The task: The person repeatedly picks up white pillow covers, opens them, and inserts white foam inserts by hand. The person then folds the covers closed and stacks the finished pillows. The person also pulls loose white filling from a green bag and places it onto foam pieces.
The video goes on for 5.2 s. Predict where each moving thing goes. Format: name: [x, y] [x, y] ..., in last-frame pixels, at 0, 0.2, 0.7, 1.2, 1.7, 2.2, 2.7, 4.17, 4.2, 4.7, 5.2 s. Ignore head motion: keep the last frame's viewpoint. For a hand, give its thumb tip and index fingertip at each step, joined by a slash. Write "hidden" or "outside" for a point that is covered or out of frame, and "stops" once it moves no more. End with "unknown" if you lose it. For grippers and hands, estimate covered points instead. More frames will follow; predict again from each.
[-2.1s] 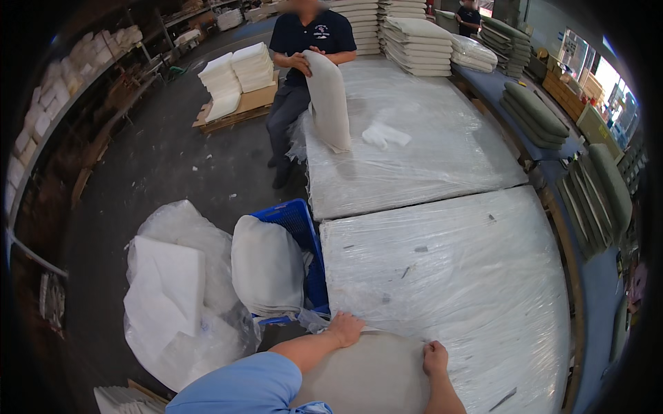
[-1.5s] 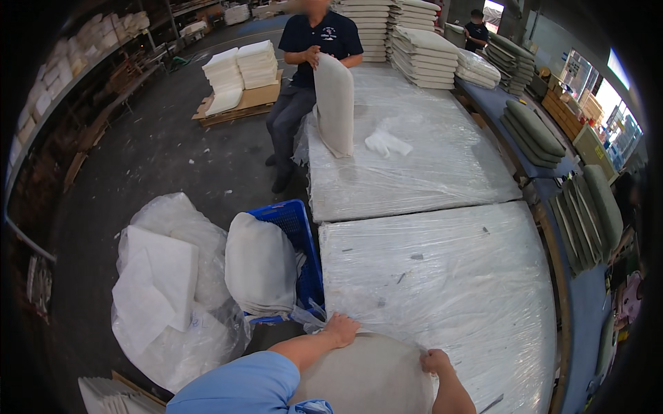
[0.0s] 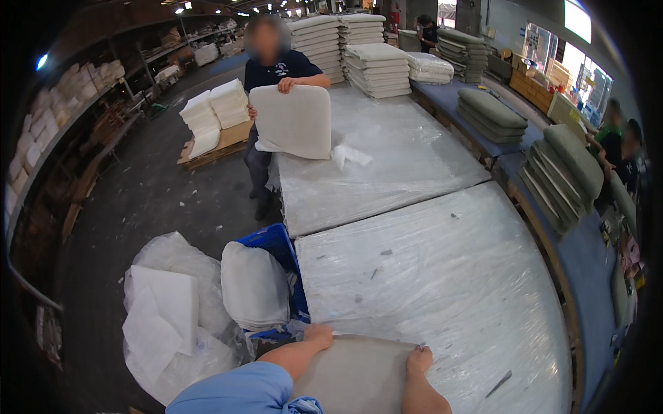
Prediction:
off-white covered foam cushion: [354, 381] [351, 382] [354, 389] [353, 381] [358, 393] [346, 375] [371, 370] [385, 369] [387, 368] [384, 376] [388, 378]
left hand: [330, 335]/[328, 333] [328, 335]/[327, 332] [331, 332]/[327, 328] [331, 333]/[328, 332] [321, 340]/[310, 315] [302, 332]/[317, 330] [394, 378]/[395, 324] [436, 299]/[445, 282] [439, 299]/[447, 283] [443, 284]/[442, 302] [452, 290]/[447, 305]
right hand: [419, 345]/[420, 350] [418, 346]/[418, 350] [419, 343]/[420, 348] [417, 345]/[416, 349] [418, 357]/[434, 349] [410, 365]/[419, 360] [402, 355]/[391, 337] [469, 294]/[463, 293] [470, 293]/[464, 293] [453, 267]/[456, 290] [465, 262]/[464, 290]

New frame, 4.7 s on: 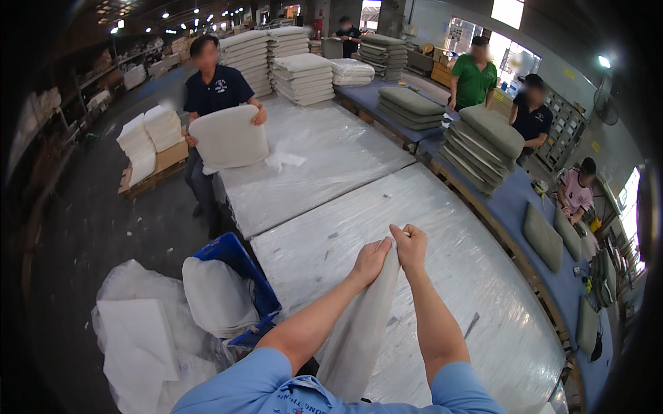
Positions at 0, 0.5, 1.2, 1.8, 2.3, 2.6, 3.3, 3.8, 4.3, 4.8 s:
left hand: [388, 237]/[392, 254] [396, 240]/[397, 255] [410, 255]/[400, 264] [407, 248]/[398, 263] [401, 243]/[396, 259] [397, 239]/[394, 259] [399, 237]/[395, 264] [397, 254]/[400, 257] [389, 245]/[398, 260] [390, 243]/[395, 260]
right hand: [393, 225]/[400, 242] [402, 219]/[407, 240] [392, 221]/[405, 238] [414, 213]/[408, 236] [411, 220]/[410, 240] [397, 217]/[406, 239] [393, 219]/[405, 239] [391, 219]/[402, 239] [392, 219]/[401, 239] [408, 224]/[409, 241]

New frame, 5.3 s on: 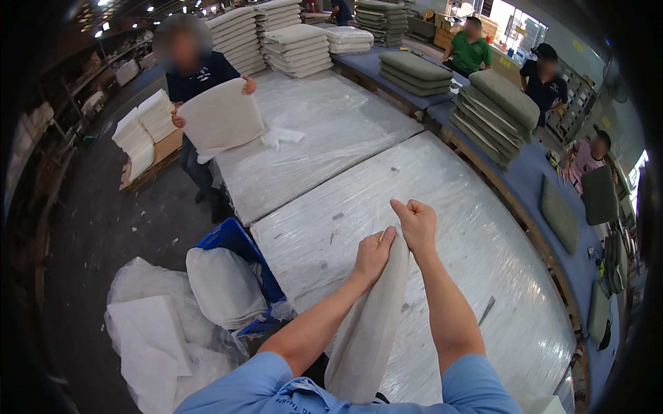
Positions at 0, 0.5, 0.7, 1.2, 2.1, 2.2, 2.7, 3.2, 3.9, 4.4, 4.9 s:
off-white covered foam cushion: [373, 321] [364, 318] [367, 323] [370, 315] [367, 329] [365, 329] [371, 305] [370, 290] [346, 352] [350, 362] [342, 324]
left hand: [392, 226]/[396, 247] [392, 222]/[396, 242] [401, 232]/[400, 251] [403, 225]/[406, 237] [400, 225]/[402, 239] [401, 230]/[401, 245] [349, 292]/[348, 283] [287, 295]/[299, 299] [246, 319]/[269, 326] [278, 342]/[293, 341] [312, 283]/[309, 252]
right hand: [394, 202]/[407, 222] [385, 196]/[399, 218] [386, 202]/[401, 224] [428, 205]/[419, 218] [379, 253]/[381, 262] [377, 250]/[379, 262] [403, 207]/[401, 228] [483, 218]/[469, 238] [448, 326]/[427, 331] [435, 358]/[428, 352] [392, 367]/[383, 361]

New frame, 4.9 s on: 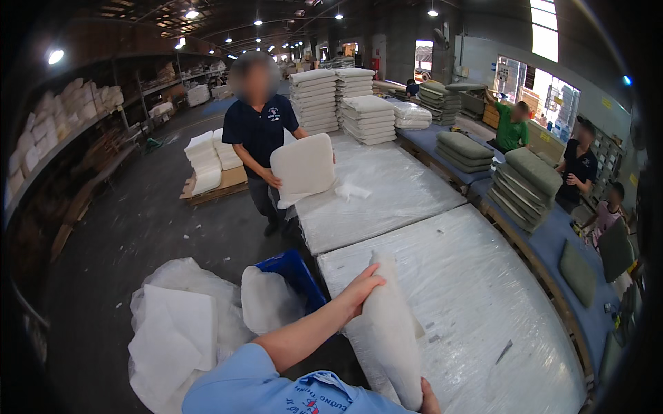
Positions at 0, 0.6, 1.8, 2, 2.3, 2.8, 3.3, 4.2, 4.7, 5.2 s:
off-white covered foam cushion: [392, 329] [404, 325] [407, 301] [408, 300] [404, 301] [407, 301] [411, 298] stops
left hand: [385, 280]/[380, 266] [422, 318]/[427, 284] [394, 305]/[403, 291] [393, 302]/[402, 290] [387, 300]/[398, 293] [386, 300]/[400, 293] [397, 294]/[410, 286] [389, 319]/[400, 301] [387, 296]/[400, 291] [407, 297]/[410, 284]
right hand: [421, 380]/[412, 379] [437, 319]/[436, 307] [431, 301]/[432, 290] [429, 303]/[431, 293] [416, 319]/[418, 306] [427, 315]/[423, 304] [421, 311]/[425, 302] [409, 323]/[417, 312] [421, 322]/[422, 311] [420, 315]/[427, 302]

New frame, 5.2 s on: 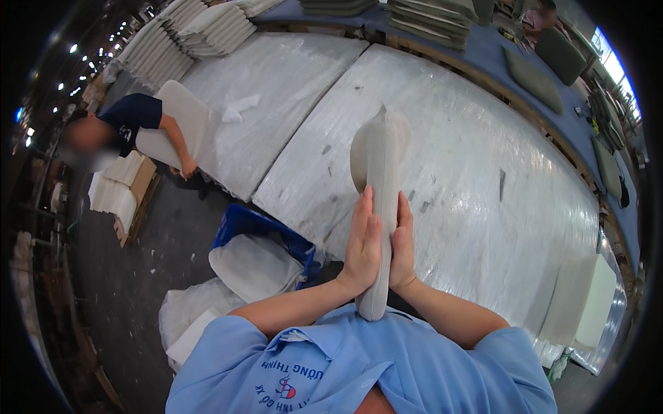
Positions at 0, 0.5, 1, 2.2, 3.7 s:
off-white covered foam cushion: [381, 207] [379, 201] [374, 199] [375, 195] [381, 202]
left hand: [373, 218]/[365, 188] [365, 180]/[362, 161] [354, 152]/[360, 138] [391, 193]/[364, 149] [383, 110]/[390, 130]
right hand: [403, 228]/[399, 195] [404, 185]/[398, 163] [401, 164]/[391, 147] [404, 97]/[392, 105] [384, 90]/[396, 107]

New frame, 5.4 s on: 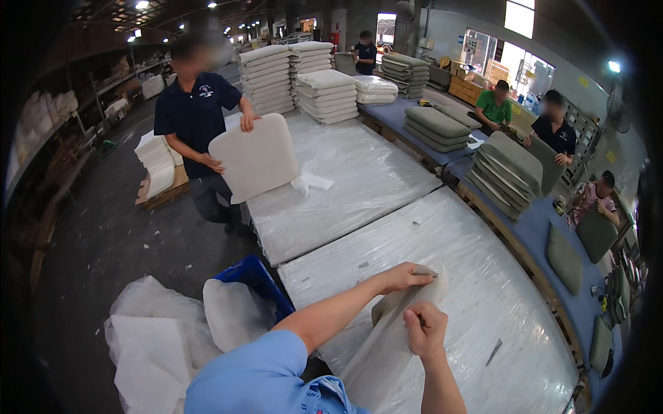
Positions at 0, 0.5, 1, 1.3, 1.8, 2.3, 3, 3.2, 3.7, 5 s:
off-white covered foam cushion: [392, 342] [393, 338] [392, 330] [391, 331] [387, 331] [395, 328] stops
left hand: [431, 271]/[433, 277] [414, 265]/[414, 264] [425, 254]/[425, 262] [432, 263]/[430, 266] [430, 267]/[425, 268] [430, 257]/[431, 271] [439, 270]/[432, 281] [439, 272]/[428, 283] [442, 270]/[432, 283] [415, 259]/[414, 253]
right hand: [404, 311]/[406, 312] [427, 262]/[427, 266] [436, 261]/[431, 264] [446, 254]/[430, 269] [444, 267]/[438, 271] [454, 260]/[445, 266] [437, 245]/[441, 266] [433, 245]/[437, 261] [435, 247]/[439, 262] [445, 273]/[434, 276]

